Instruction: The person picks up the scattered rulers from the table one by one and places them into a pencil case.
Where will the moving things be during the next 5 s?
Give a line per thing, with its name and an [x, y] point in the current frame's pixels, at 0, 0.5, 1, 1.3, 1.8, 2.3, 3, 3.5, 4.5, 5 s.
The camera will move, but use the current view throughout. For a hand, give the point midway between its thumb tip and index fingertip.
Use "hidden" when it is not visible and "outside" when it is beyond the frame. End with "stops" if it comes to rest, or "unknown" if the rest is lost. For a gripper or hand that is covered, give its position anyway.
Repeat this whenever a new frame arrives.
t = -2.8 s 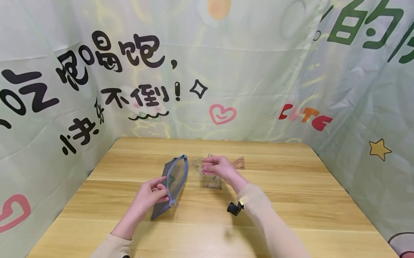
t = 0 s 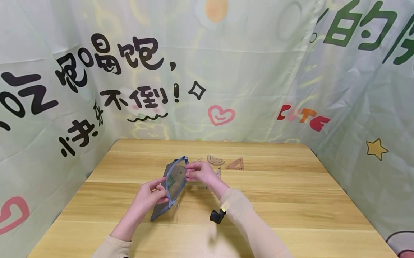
right hand: [188, 172] [189, 172] [193, 171] [195, 170] [201, 167] [214, 161] [222, 156] [227, 155] [239, 163] [242, 166]

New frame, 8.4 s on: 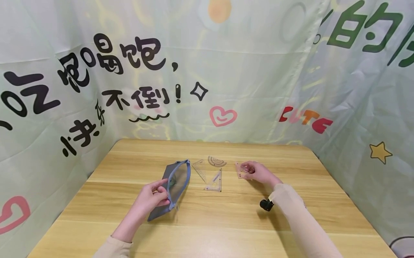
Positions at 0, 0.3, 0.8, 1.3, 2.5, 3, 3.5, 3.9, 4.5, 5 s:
pink transparent triangle ruler: [241, 171] [240, 171] [238, 171] [237, 172] [230, 169] [221, 168] [212, 167] [206, 167] [200, 168] [195, 168]
right hand: [246, 172] [246, 172] [243, 175] [243, 174] [237, 167] [229, 167] [221, 165] [214, 166] [208, 167] [202, 167]

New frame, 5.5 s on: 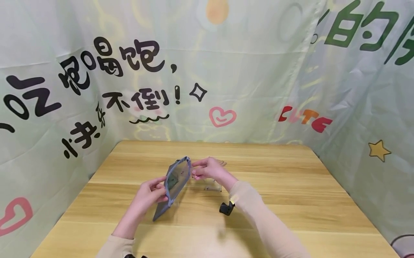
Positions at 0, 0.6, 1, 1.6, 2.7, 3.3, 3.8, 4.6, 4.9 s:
right hand: [196, 169] [192, 171] [190, 171] [189, 172] [197, 170] [202, 169] [204, 169] [210, 173] [213, 175]

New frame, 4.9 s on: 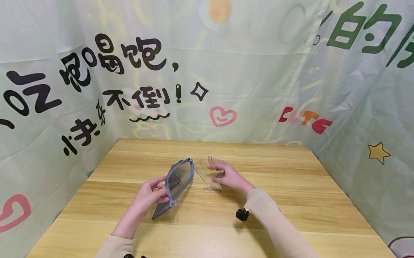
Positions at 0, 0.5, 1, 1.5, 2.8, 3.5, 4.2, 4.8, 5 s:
right hand: [213, 175] [216, 179] [218, 182] [222, 185] [229, 188] [231, 187] stops

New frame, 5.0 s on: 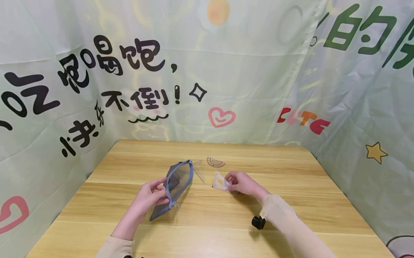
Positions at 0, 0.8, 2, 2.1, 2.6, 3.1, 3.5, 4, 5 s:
purple transparent triangle ruler: [219, 183] [219, 183] [212, 175] [210, 174] [204, 173] [198, 173] [193, 174] [188, 175] [183, 177]
right hand: [230, 186] [228, 185] [220, 173] [219, 173] [211, 172] [204, 172] [200, 172] [197, 172] [191, 174]

